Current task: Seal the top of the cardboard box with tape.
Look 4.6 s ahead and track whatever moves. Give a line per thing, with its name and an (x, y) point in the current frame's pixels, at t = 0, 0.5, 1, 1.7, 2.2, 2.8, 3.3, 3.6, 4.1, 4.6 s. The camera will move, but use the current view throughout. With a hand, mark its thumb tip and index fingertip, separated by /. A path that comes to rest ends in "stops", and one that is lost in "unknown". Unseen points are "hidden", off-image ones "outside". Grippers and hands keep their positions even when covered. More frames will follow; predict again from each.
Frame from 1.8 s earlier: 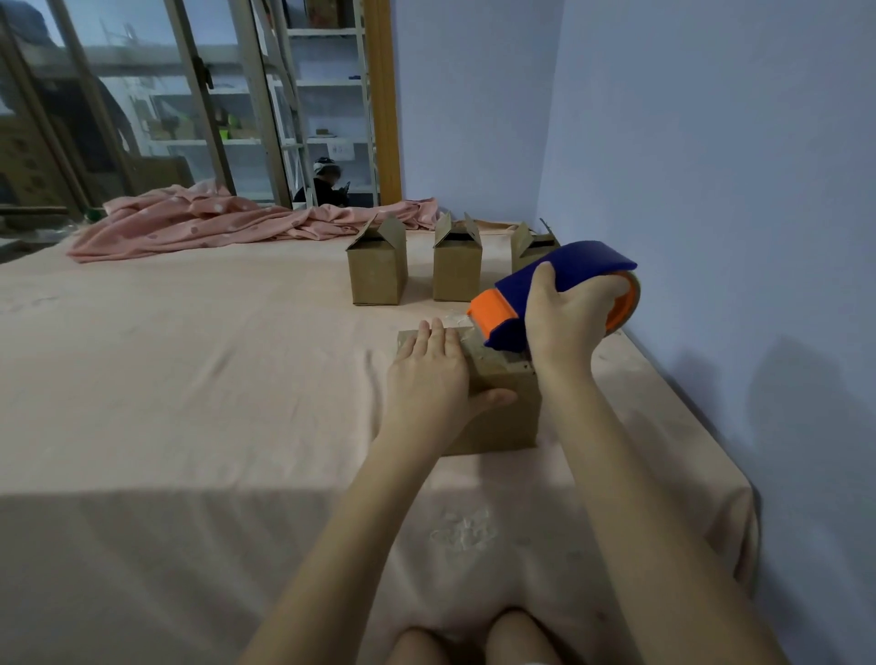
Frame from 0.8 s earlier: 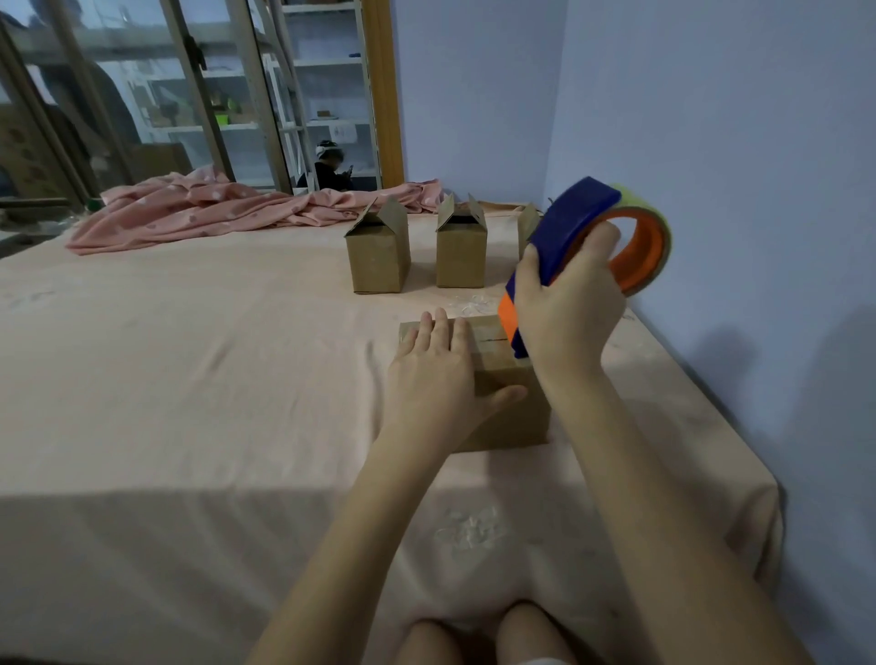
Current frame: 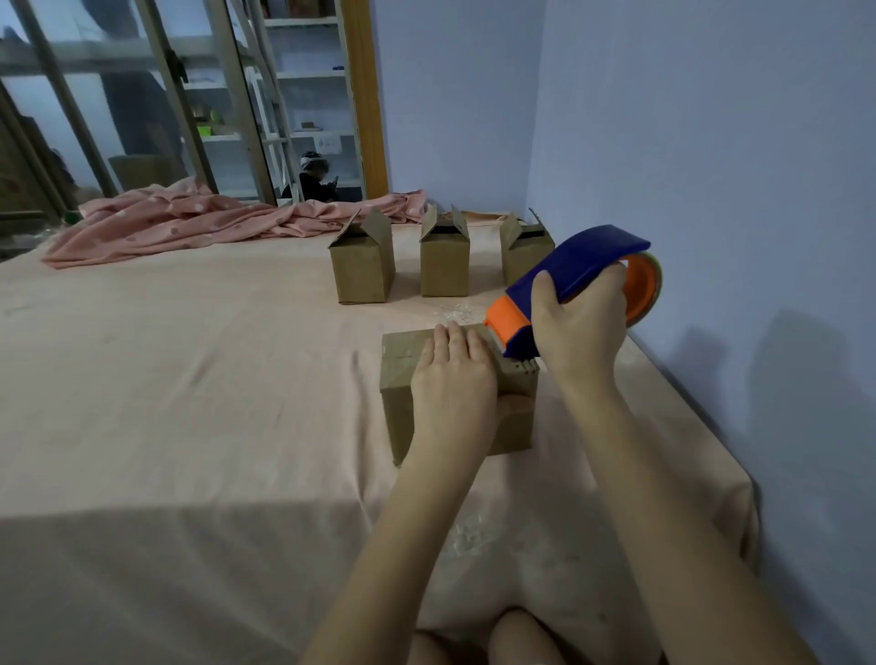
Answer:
closed brown cardboard box: (458, 392) (459, 390) (461, 392) (414, 397) stops
blue and orange tape dispenser: (578, 287) (592, 282) (597, 282) (546, 318) (497, 242) (540, 319) (559, 338) (543, 357) (561, 333) (592, 292)
left hand: (522, 380)/(470, 307) (532, 388)/(465, 308) (533, 388)/(466, 307) (479, 393)/(435, 330) (491, 373)/(442, 294) (502, 381)/(432, 309) (501, 384)/(443, 309) (503, 384)/(450, 310) (495, 390)/(459, 305) (496, 393)/(453, 304)
right hand: (538, 272)/(589, 251) (573, 260)/(616, 252) (590, 252)/(627, 250) (541, 284)/(567, 288) (439, 268)/(475, 224) (525, 287)/(556, 290) (553, 305)/(575, 317) (544, 326)/(564, 345) (560, 303)/(579, 315) (579, 259)/(610, 265)

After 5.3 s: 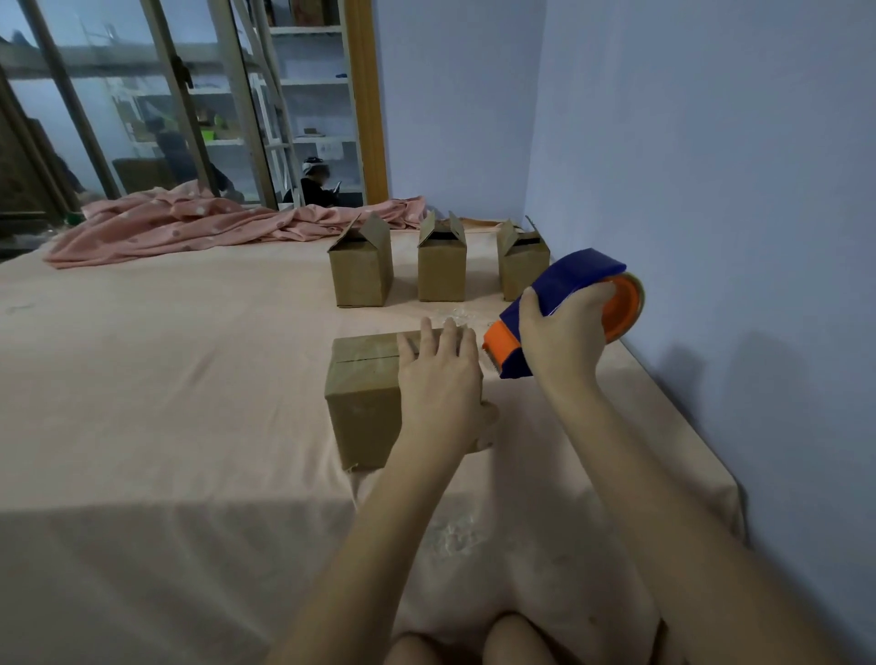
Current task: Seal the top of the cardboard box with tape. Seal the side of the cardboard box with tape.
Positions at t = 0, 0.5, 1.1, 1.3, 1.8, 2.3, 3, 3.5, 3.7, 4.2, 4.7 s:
closed brown cardboard box: (401, 398) (401, 397) (402, 396) (402, 394) (401, 396) (403, 394) (402, 392) (405, 395) (410, 395) (411, 390) (455, 384)
blue and orange tape dispenser: (567, 307) (545, 295) (560, 298) (566, 318) (595, 290) (597, 342) (599, 397) stops
left hand: (490, 395)/(467, 311) (489, 402)/(466, 309) (489, 400)/(462, 312) (489, 396)/(462, 307) (491, 397)/(471, 345) (495, 389)/(477, 330) (493, 389)/(476, 331) (497, 382)/(488, 341) (443, 321)/(452, 298) (347, 353)/(386, 362) (416, 367)/(403, 368)
right hand: (527, 292)/(590, 270) (506, 280)/(540, 264) (505, 300)/(530, 278) (516, 300)/(556, 287) (554, 306)/(582, 282) (566, 376)/(580, 353) (623, 392)/(624, 370) (522, 332)/(504, 317) (490, 338)/(477, 322) (482, 377)/(475, 367) (467, 393)/(492, 353)

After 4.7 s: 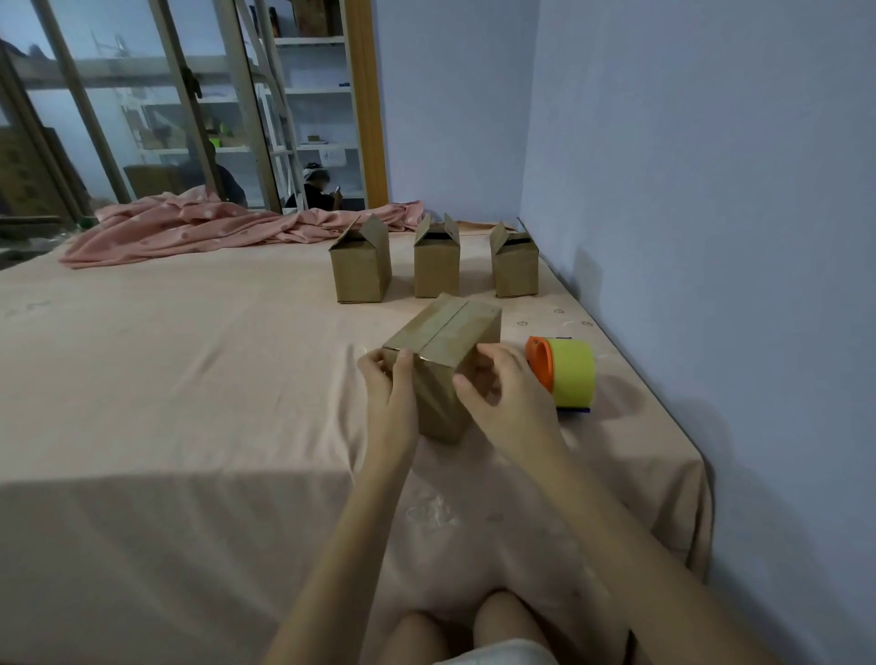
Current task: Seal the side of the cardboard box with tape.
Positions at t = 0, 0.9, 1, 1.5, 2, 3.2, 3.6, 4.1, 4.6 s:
closed brown cardboard box: (442, 365) (472, 360) (478, 362) (477, 362) stops
blue and orange tape dispenser: (561, 373) (561, 373) (562, 374) (610, 304) (613, 283) (583, 301) (560, 294) (537, 286) (533, 283)
left hand: (408, 351)/(397, 353) (492, 358)/(457, 321) (497, 357)/(469, 328) (525, 385)/(472, 290) (592, 367)/(543, 286) (481, 318)/(501, 330) (462, 318)/(485, 326) (442, 322)/(457, 331) (431, 329)/(448, 343)
right hand: (453, 373)/(477, 339) (555, 420)/(560, 399) (556, 416)/(560, 399) (578, 344)/(592, 330) (557, 316)/(573, 285) (594, 285)/(607, 281) (579, 279)/(587, 275) (561, 264)/(568, 263) (557, 256)/(563, 256)

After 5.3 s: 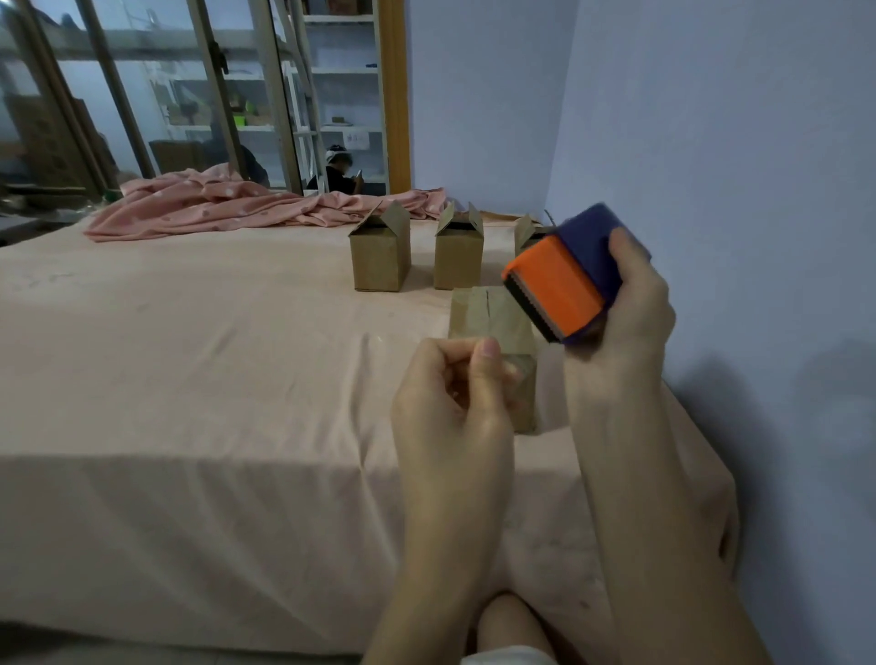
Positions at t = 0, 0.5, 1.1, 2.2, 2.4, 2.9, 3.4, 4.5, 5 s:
blue and orange tape dispenser: (578, 273) (599, 277) (597, 267) (556, 281) (543, 265) (549, 270) (555, 276) (594, 294) (591, 325)
left hand: (490, 339)/(506, 359) (453, 326)/(471, 341) (427, 329)/(441, 346) (440, 334)/(444, 361) (441, 337)/(440, 367) (432, 343)/(426, 322) (488, 394)/(443, 335) (485, 393)/(475, 355) (476, 390)/(476, 354)
right hand: (591, 238)/(578, 241) (632, 237)/(622, 251) (623, 226)/(618, 238) (502, 270)/(540, 266) (477, 275)/(509, 270) (490, 265)/(526, 256) (485, 280)/(543, 245) (571, 262)/(614, 256) (582, 293)/(626, 296)

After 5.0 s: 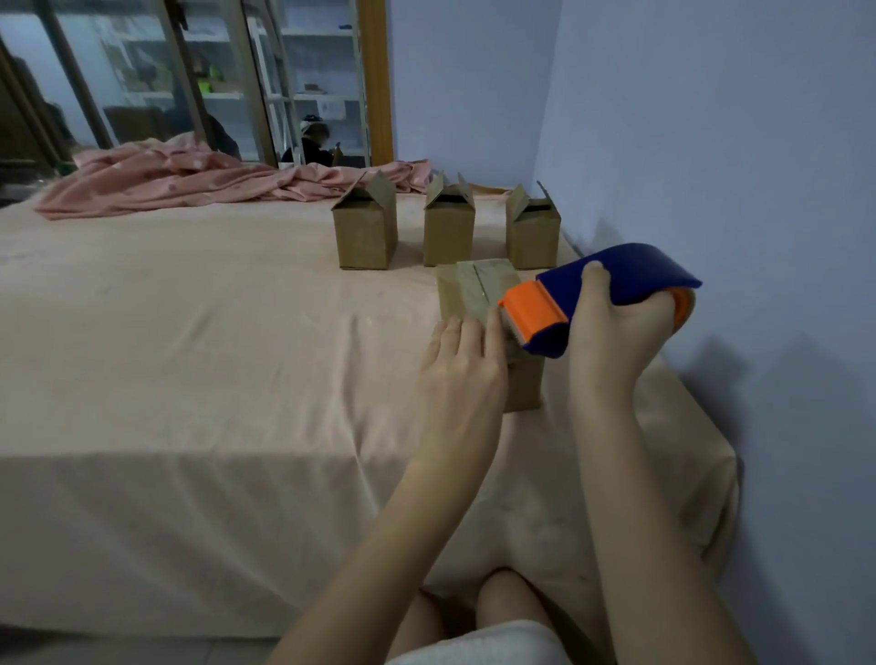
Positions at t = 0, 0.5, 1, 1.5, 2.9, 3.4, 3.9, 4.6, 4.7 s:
blue and orange tape dispenser: (602, 296) (600, 308) (610, 288) (598, 309) (685, 254) (646, 289) (647, 292) (620, 334) (630, 320)
left hand: (479, 368)/(478, 330) (495, 367)/(484, 316) (492, 365)/(490, 330) (495, 362)/(494, 332) (491, 376)/(483, 338) (497, 384)/(488, 339) (541, 349)/(516, 292) (522, 348)/(518, 295) (521, 356)/(511, 305)
right hand: (593, 262)/(640, 265) (604, 280)/(634, 289) (605, 256)/(649, 260) (606, 278)/(628, 290) (672, 209)/(718, 216) (619, 252)/(670, 248) (616, 257)/(664, 253) (596, 300)/(622, 303) (615, 279)/(632, 286)

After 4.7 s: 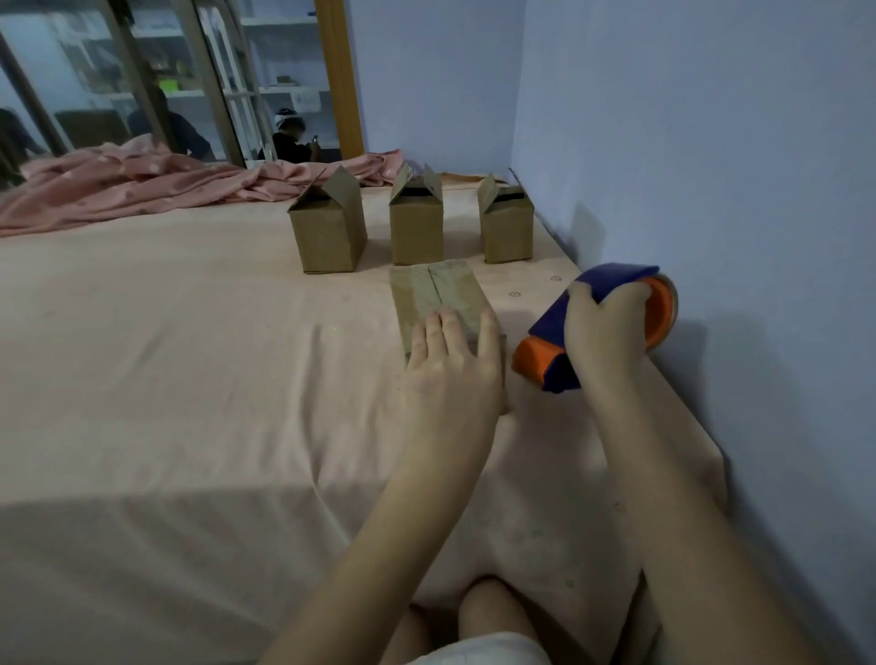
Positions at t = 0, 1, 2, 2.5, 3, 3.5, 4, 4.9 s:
closed brown cardboard box: (449, 339) (451, 342) (450, 359) (443, 369) (451, 367) (450, 370) (448, 364) (445, 364)
blue and orange tape dispenser: (600, 324) (575, 350) (591, 376) stops
left hand: (486, 367)/(473, 312) (481, 323)/(483, 316) (395, 360)/(401, 348) (402, 372)/(394, 371) (414, 355)/(396, 338) (437, 388)/(404, 366) (413, 372)/(408, 350) (354, 351)/(347, 315)
right hand: (586, 277)/(604, 283) (599, 385)/(573, 347) (508, 348)/(499, 327) (484, 370)/(491, 355) (484, 344)/(487, 348) (470, 376)/(497, 350) (480, 363)/(489, 324) (512, 301)/(499, 290)

